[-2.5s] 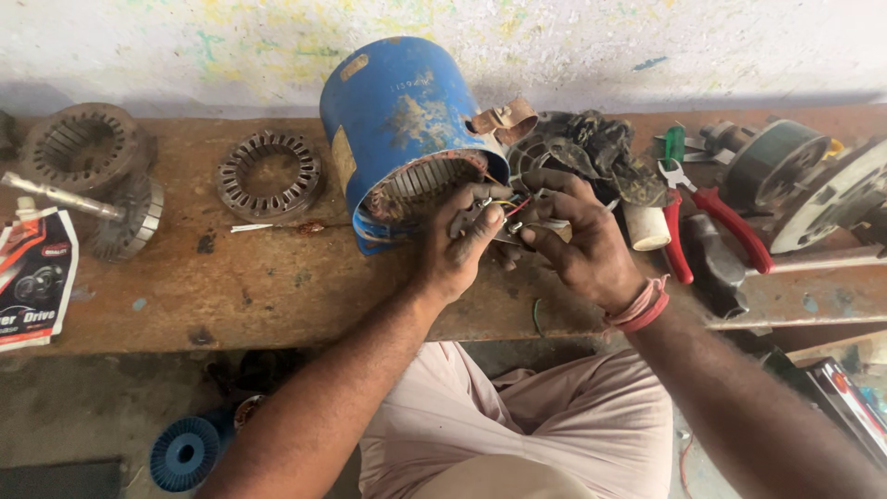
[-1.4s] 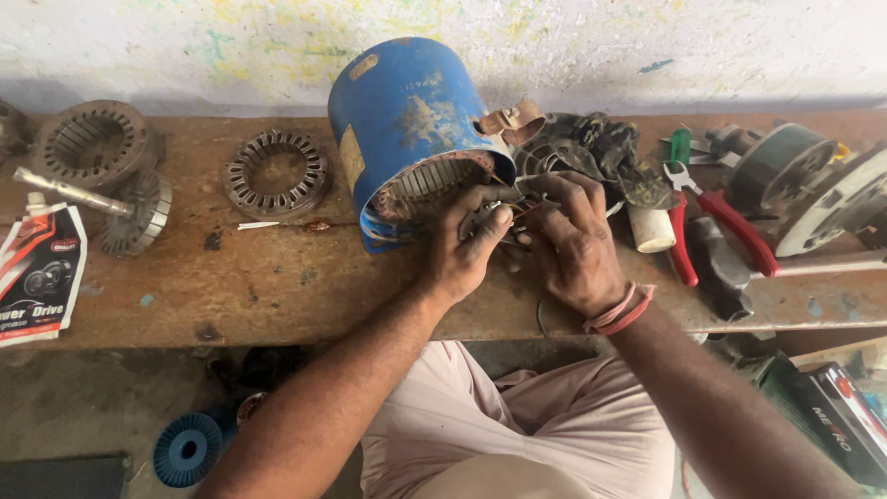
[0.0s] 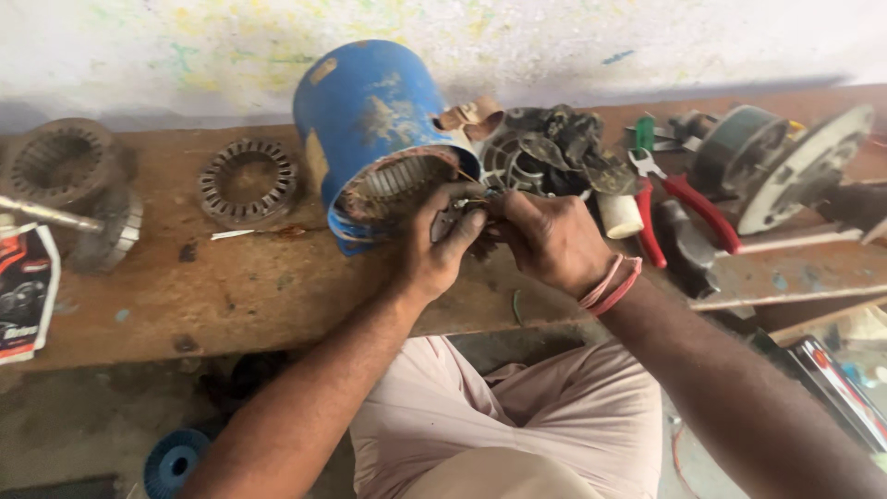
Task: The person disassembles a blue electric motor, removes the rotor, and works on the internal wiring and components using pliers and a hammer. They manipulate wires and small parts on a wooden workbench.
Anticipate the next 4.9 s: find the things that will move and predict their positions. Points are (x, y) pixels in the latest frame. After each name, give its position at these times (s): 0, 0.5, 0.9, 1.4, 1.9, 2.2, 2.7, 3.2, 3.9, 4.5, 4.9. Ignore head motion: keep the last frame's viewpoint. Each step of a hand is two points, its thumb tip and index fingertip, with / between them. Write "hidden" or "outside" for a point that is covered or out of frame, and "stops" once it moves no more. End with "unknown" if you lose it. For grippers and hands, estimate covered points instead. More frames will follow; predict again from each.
terminal board with coloured wires: (463, 219) (474, 220) (472, 223) (480, 223) stops
small metal nut: hidden (572, 247) (572, 249) (572, 249) (573, 249) (573, 249) (512, 205) hidden hidden (579, 252) (582, 259)
left hand: (478, 216)/(483, 195) (479, 216)/(484, 190) (477, 222)/(483, 190) (493, 230)/(490, 186) (493, 222)/(488, 178) (492, 223)/(489, 177) (489, 223)/(488, 180) (486, 223)/(488, 178) (490, 227)/(493, 184) stops
right hand: (500, 227)/(492, 207) (591, 250)/(596, 234) (578, 248)/(577, 244) (567, 248)/(584, 245) (583, 244)/(588, 242) (574, 246)/(581, 241) (519, 212)/(521, 198) (508, 215)/(510, 206) (505, 221)/(512, 212) (600, 188)/(600, 184) (594, 263)/(596, 250)

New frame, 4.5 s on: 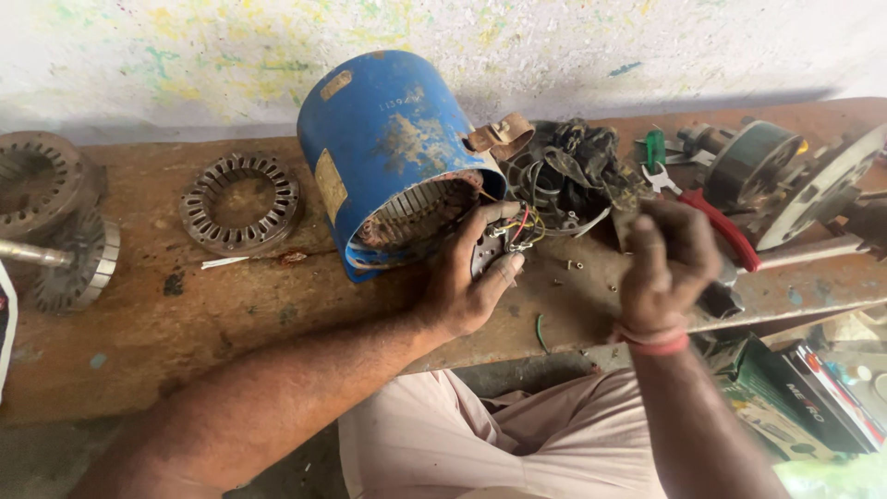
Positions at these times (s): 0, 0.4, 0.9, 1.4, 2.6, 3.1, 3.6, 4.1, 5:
small metal nut: (613, 287) (615, 295) (596, 272) (580, 233) (529, 249) hidden hidden hidden hidden
small metal washer: (581, 266) (581, 266) (581, 266) hidden hidden hidden (576, 266) (560, 261) (528, 250)
right hand: (637, 219)/(636, 214) (622, 295)/(623, 281) (602, 270)/(600, 269) (602, 236)/(591, 241) (535, 251)/(544, 246) (553, 262)/(548, 245) (585, 268)/(584, 252) (585, 269)/(594, 262) (531, 252)/(536, 244)

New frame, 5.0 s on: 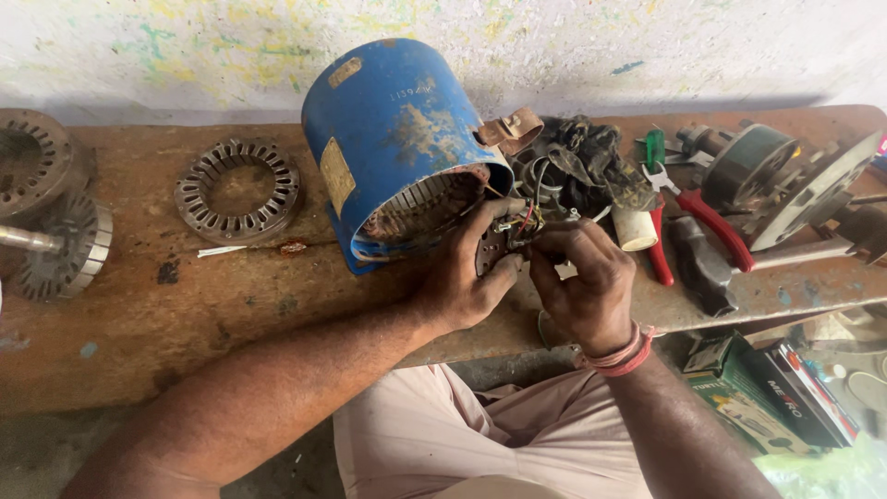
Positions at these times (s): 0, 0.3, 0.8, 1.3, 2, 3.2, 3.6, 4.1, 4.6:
right hand: (533, 248)/(538, 240) (530, 244)/(541, 238) (536, 254)/(541, 247) (541, 251)/(538, 238) (526, 259)/(527, 231) (531, 255)/(530, 239) (586, 269)/(585, 258) (564, 267)/(565, 238) (533, 245)/(536, 227)

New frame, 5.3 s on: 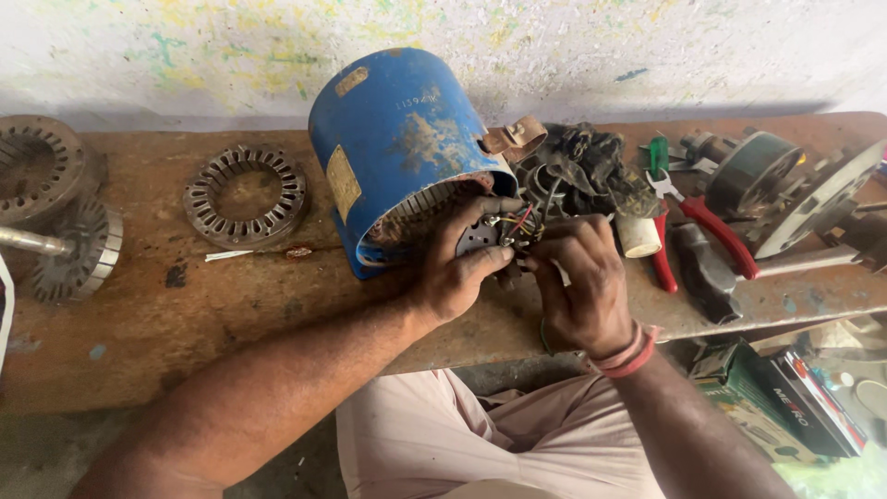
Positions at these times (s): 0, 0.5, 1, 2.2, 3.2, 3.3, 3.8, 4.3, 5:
right hand: (542, 252)/(544, 249) (542, 244)/(526, 234) (535, 242)/(524, 236) (545, 244)/(534, 235) (540, 245)/(539, 239) (535, 254)/(538, 249) (537, 248)/(535, 244) (540, 244)/(540, 239) (543, 246)/(544, 244)

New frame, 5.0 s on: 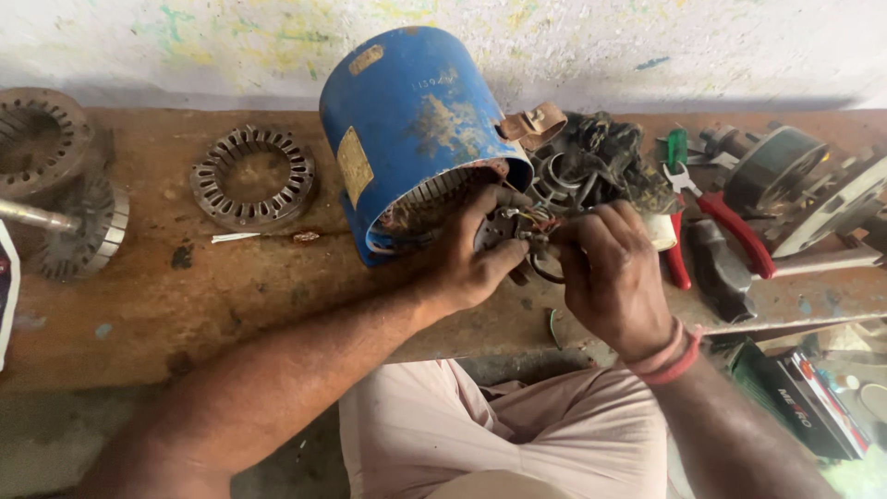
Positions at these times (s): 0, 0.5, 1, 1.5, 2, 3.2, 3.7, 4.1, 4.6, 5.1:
right hand: (560, 245)/(561, 243) (583, 258)/(587, 248) (553, 262)/(559, 244) (570, 246)/(579, 240) (560, 240)/(572, 230) (553, 258)/(542, 240) (546, 254)/(554, 242) (555, 256)/(546, 240) (547, 252)/(535, 235) (540, 262)/(540, 250)

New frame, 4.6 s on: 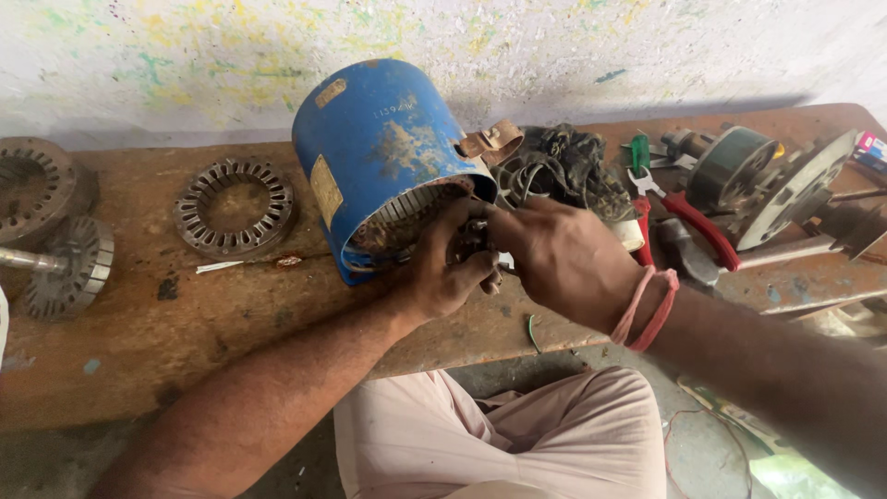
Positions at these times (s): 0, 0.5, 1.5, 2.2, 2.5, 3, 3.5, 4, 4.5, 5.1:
right hand: (518, 254)/(505, 239) (514, 265)/(512, 252) (530, 253)/(520, 246) (519, 256)/(518, 247) (529, 255)/(521, 241) (525, 257)/(513, 252) (528, 260)/(526, 256) stops

